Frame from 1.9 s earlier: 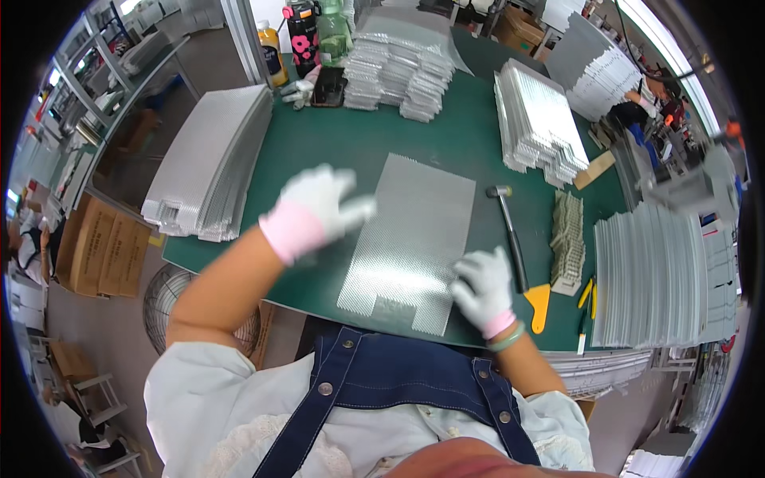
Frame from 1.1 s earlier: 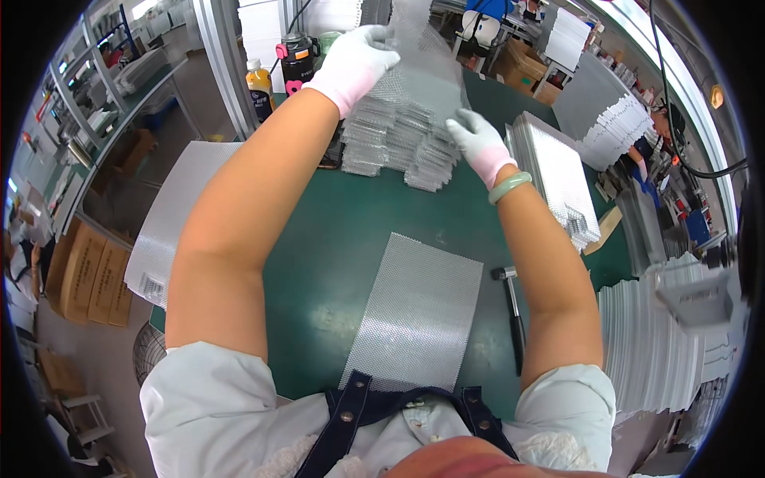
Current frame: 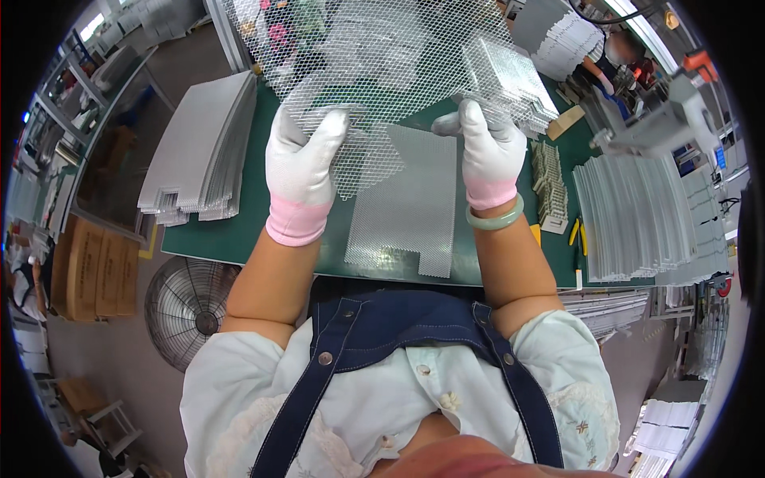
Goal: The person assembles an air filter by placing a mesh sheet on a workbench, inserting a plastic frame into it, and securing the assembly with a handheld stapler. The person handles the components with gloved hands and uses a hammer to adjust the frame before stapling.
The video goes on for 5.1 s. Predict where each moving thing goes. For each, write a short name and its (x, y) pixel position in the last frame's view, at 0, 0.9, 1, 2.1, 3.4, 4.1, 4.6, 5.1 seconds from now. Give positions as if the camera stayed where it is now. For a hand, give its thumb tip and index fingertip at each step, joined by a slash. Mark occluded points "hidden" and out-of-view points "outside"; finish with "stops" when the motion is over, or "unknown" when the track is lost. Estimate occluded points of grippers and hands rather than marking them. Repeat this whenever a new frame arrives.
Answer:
expanded metal mesh sheet: (377, 60) (409, 207) (409, 206) (407, 190) (408, 190) (408, 190) hidden hidden
expanded metal mesh sheet: hidden hidden hidden hidden hidden (415, 155) (412, 196) (417, 196)
left hand: (340, 115)/(326, 84) (384, 223)/(349, 199) (384, 223)/(349, 199) (386, 232)/(379, 190) (373, 254)/(372, 203) (408, 187)/(412, 170) (386, 216)/(348, 195) (386, 215)/(348, 202)
right hand: (463, 105)/(446, 108) (436, 231)/(468, 209) (435, 230)/(467, 208) (430, 235)/(447, 196) (573, 42)/(589, 59) (523, 174)/(550, 146) (441, 208)/(466, 191) (447, 209)/(476, 188)

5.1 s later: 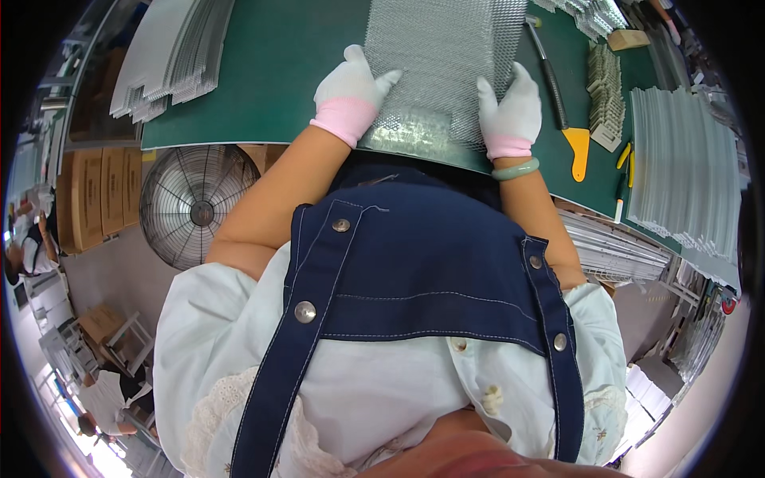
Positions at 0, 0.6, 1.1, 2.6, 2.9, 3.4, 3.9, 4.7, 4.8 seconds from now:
expanded metal mesh sheet: (442, 57) (429, 58) (431, 58) (438, 52) (448, 72) (425, 77) (423, 83) stops
gray-green plastic latch: hidden hidden hidden (611, 138) (600, 149) (555, 164) (413, 178) stops
left hand: (400, 76)/(352, 60) (397, 72)/(354, 66) (394, 71)/(356, 65) (404, 141)/(396, 118) (397, 153)/(373, 143) (381, 131)/(397, 158) (380, 144)/(384, 145) (397, 159)/(397, 164) (394, 160)/(395, 163)
right hand: (481, 79)/(520, 63) (474, 74)/(498, 68) (474, 72)/(499, 67) (511, 117)/(516, 100) (597, 161)/(600, 136) (565, 166)/(577, 156) (434, 160)/(421, 153) (437, 157)/(422, 151) (457, 151)/(442, 148)

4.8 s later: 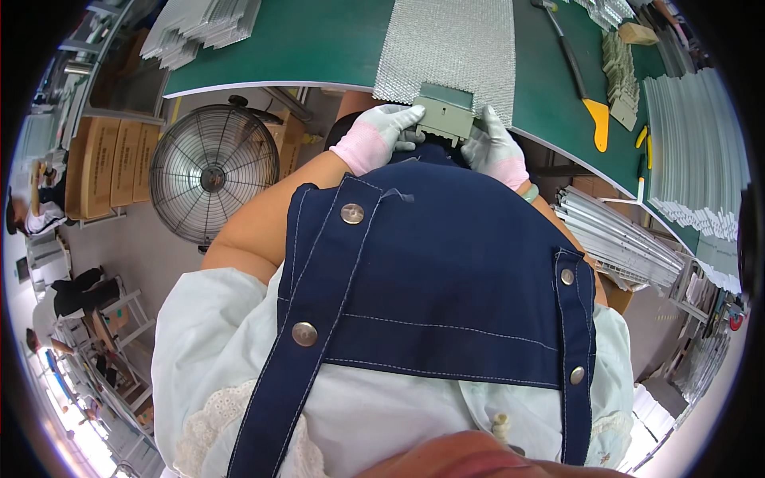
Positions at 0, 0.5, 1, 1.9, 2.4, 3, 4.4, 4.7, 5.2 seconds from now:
expanded metal mesh sheet: (448, 43) (451, 47) (467, 50) (465, 70) (471, 72) (484, 77) (477, 67) (464, 35) (464, 35)
gray-green plastic latch: (445, 119) (445, 111) (452, 110) (475, 131) (485, 120) (493, 124) (487, 133) (470, 90) (470, 90)
left hand: (422, 108)/(421, 118) (420, 100)/(420, 112) (455, 63)/(460, 31) (472, 105)/(482, 69) (478, 91)/(480, 53) (489, 97)/(493, 58) (487, 124)/(510, 77) (466, 99)/(494, 74) (479, 101)/(501, 67)
right hand: (484, 106)/(469, 107) (483, 114)/(479, 116) (453, 123)/(438, 143) (480, 128)/(458, 142) (487, 117)/(473, 121) (495, 124)/(483, 120) (499, 172)/(491, 174) (583, 242)/(579, 261) (598, 246)/(588, 236)

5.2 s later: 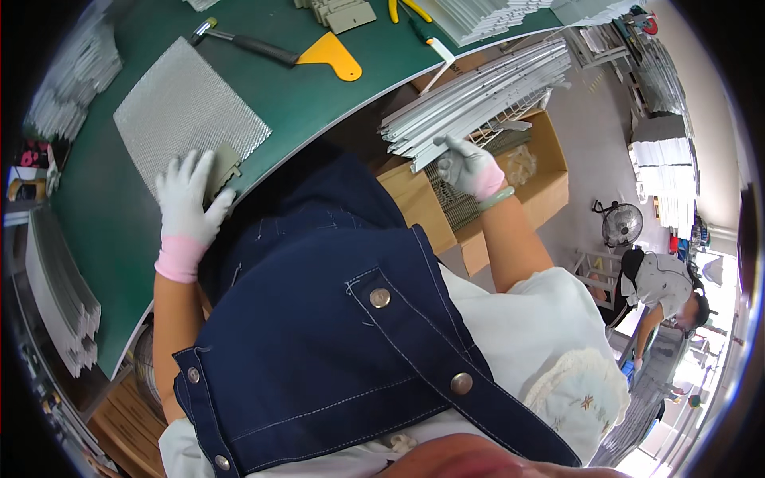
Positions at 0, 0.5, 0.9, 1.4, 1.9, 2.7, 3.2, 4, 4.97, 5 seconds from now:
expanded metal mesh sheet: (189, 119) (189, 119) (189, 119) (189, 119) (189, 119) (189, 119) (189, 119) (210, 161) (214, 158) (215, 157)
gray-green plastic latch: (220, 170) (220, 170) (220, 170) (220, 170) (220, 170) (220, 170) (220, 170) (234, 210) (241, 208) (242, 207)
aluminum frame strip: (478, 123) (233, 183) (259, 264) (269, 240) (270, 259) (262, 265) (262, 270) (255, 258) stops
right hand: (454, 138)/(437, 142) (514, 93)/(503, 83) (295, 187)/(299, 84) (254, 118)/(250, 85) (265, 165)/(265, 127) (274, 181)/(284, 161) (277, 185)/(283, 190) (269, 180)/(264, 177) stops

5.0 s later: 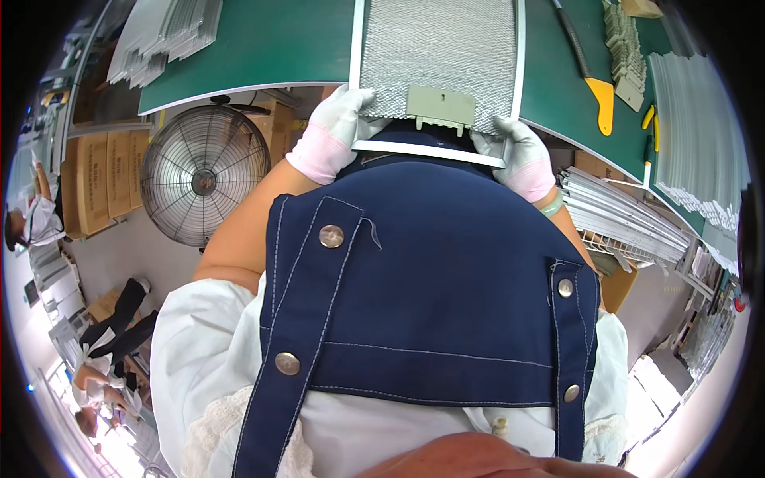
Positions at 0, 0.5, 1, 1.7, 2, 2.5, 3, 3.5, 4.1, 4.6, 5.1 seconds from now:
expanded metal mesh sheet: (439, 48) (439, 46) (433, 51) (437, 63) (439, 64) (430, 75) (456, 15) outside (476, 112) (461, 118) (460, 109)
gray-green plastic latch: (441, 105) (435, 106) (429, 116) (430, 129) (429, 130) (431, 157) (420, 177) (550, 164) (674, 253) (659, 252) (647, 257)
aluminum frame strip: (428, 152) (421, 148) (424, 147) (428, 148) (427, 145) (431, 172) (481, 185) (529, 169) (636, 212) (611, 226) (611, 228)
left hand: (366, 88)/(379, 82) (363, 97)/(372, 94) (361, 100)/(368, 91) (366, 99)/(370, 89) (382, 123)/(381, 80) (375, 87)/(386, 82) outside outside (567, 63)/(575, 26) (527, 43)/(510, 13) (501, 21)/(472, 1)
right hand: (501, 116)/(493, 108) (497, 121)/(491, 108) (492, 124)/(485, 115) (492, 120)/(480, 114) (500, 110)/(487, 103) (501, 137)/(483, 121) (533, 120)/(525, 86) (600, 97)/(589, 61) (610, 106)/(599, 77) (582, 78)/(609, 94) (530, 36)/(556, 41)

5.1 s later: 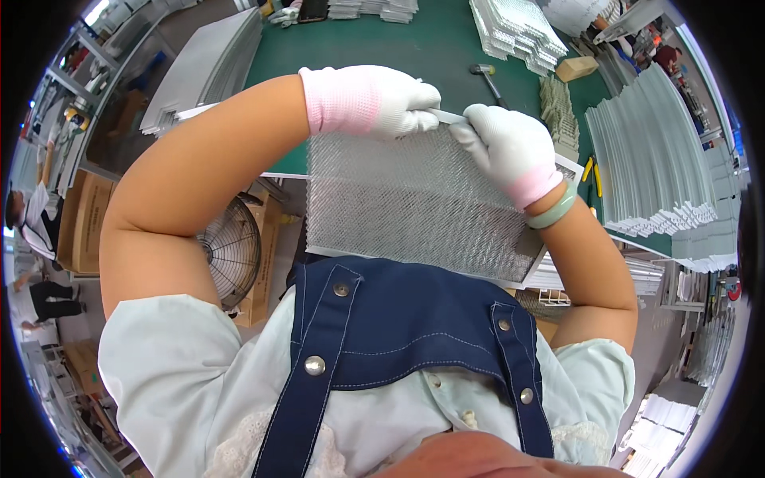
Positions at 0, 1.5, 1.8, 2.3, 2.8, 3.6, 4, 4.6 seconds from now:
expanded metal mesh sheet: (418, 197) (460, 87) (477, 101) (485, 97) (457, 82) (442, 56) (434, 51) (432, 115)
gray-green plastic latch: (530, 240) (402, 161) (404, 165) (414, 166) (408, 163) (413, 137) (407, 137) (397, 226)
aluminum frame strip: (538, 257) (401, 172) (402, 172) (413, 174) (406, 169) (410, 145) (404, 146) (428, 238)
left hand: (433, 125)/(417, 113) (390, 46)/(404, 38) (388, 67)/(399, 55) (368, 160)/(369, 150) (392, 84)/(403, 61) (401, 14)/(404, 1) (400, 7)/outside (397, 41)/(408, 35)
right hand: (454, 131)/(475, 130) (462, 157)/(462, 142) (455, 186)/(454, 167) (454, 182)/(454, 162) (449, 186)/(452, 165) (550, 25)/(594, 7) (540, 29)/outside (523, 52)/(515, 31)

